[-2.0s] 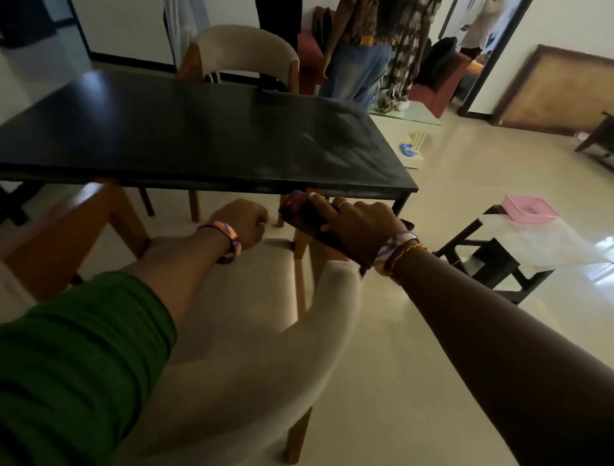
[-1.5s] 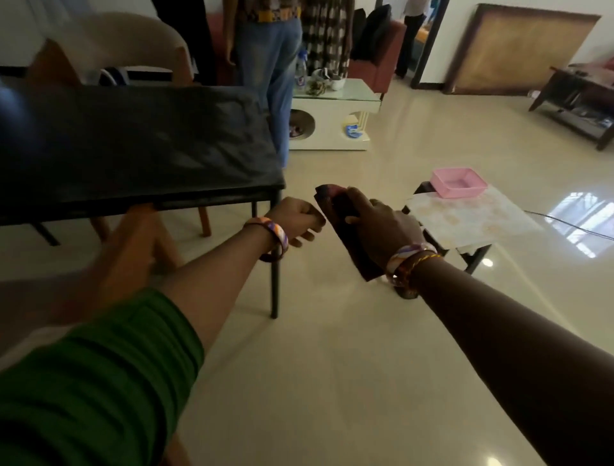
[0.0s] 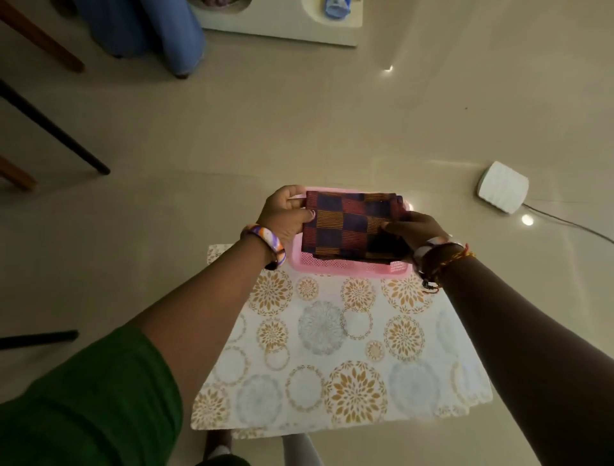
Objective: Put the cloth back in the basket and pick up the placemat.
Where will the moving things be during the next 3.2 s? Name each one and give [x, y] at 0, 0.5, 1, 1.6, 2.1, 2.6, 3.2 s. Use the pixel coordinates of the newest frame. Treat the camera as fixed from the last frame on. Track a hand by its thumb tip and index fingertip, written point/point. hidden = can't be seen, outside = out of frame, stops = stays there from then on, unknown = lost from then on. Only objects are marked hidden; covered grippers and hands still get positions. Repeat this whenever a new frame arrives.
dark checkered folded cloth: [353, 226] [342, 232] [352, 238] stops
pink plastic basket: [351, 240] [351, 240] [352, 231] [345, 237] [333, 250] [318, 265] [301, 290]
white floral placemat: [336, 336] [336, 336] [337, 326] [261, 350] [197, 384] [186, 414] [170, 437]
left hand: [308, 218]/[305, 197] [232, 265]/[207, 272] [232, 328]/[236, 316] [162, 356]/[155, 343] [67, 406]/[84, 381] [24, 460]/[55, 425] outside
right hand: [381, 227]/[383, 219] [343, 258]/[351, 230] [337, 279]/[324, 268] [333, 275]/[314, 257] unknown

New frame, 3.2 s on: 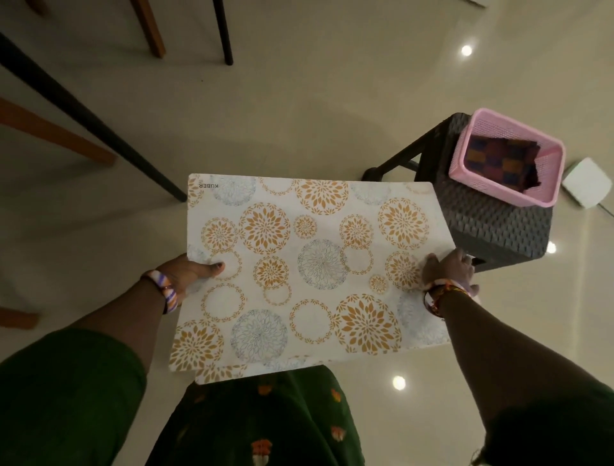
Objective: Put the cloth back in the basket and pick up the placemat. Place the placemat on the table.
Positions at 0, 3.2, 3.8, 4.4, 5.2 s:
white floral placemat: [317, 269] outside outside outside outside
white floral placemat: [245, 370] outside outside stops
left hand: [231, 260]/[227, 245] outside outside outside outside
right hand: [434, 257]/[460, 249] outside outside outside outside

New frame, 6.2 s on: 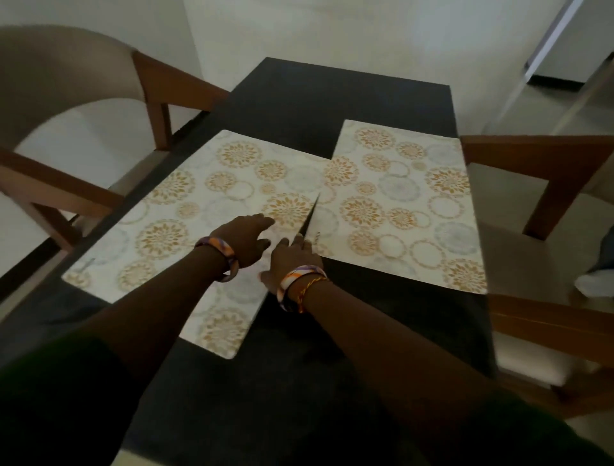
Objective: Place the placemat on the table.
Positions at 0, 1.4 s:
white floral placemat: [211, 226] [249, 169]
left hand: [270, 237]/[272, 211] [230, 179]/[219, 158]
right hand: [260, 269]/[287, 231] [229, 185]/[260, 160]

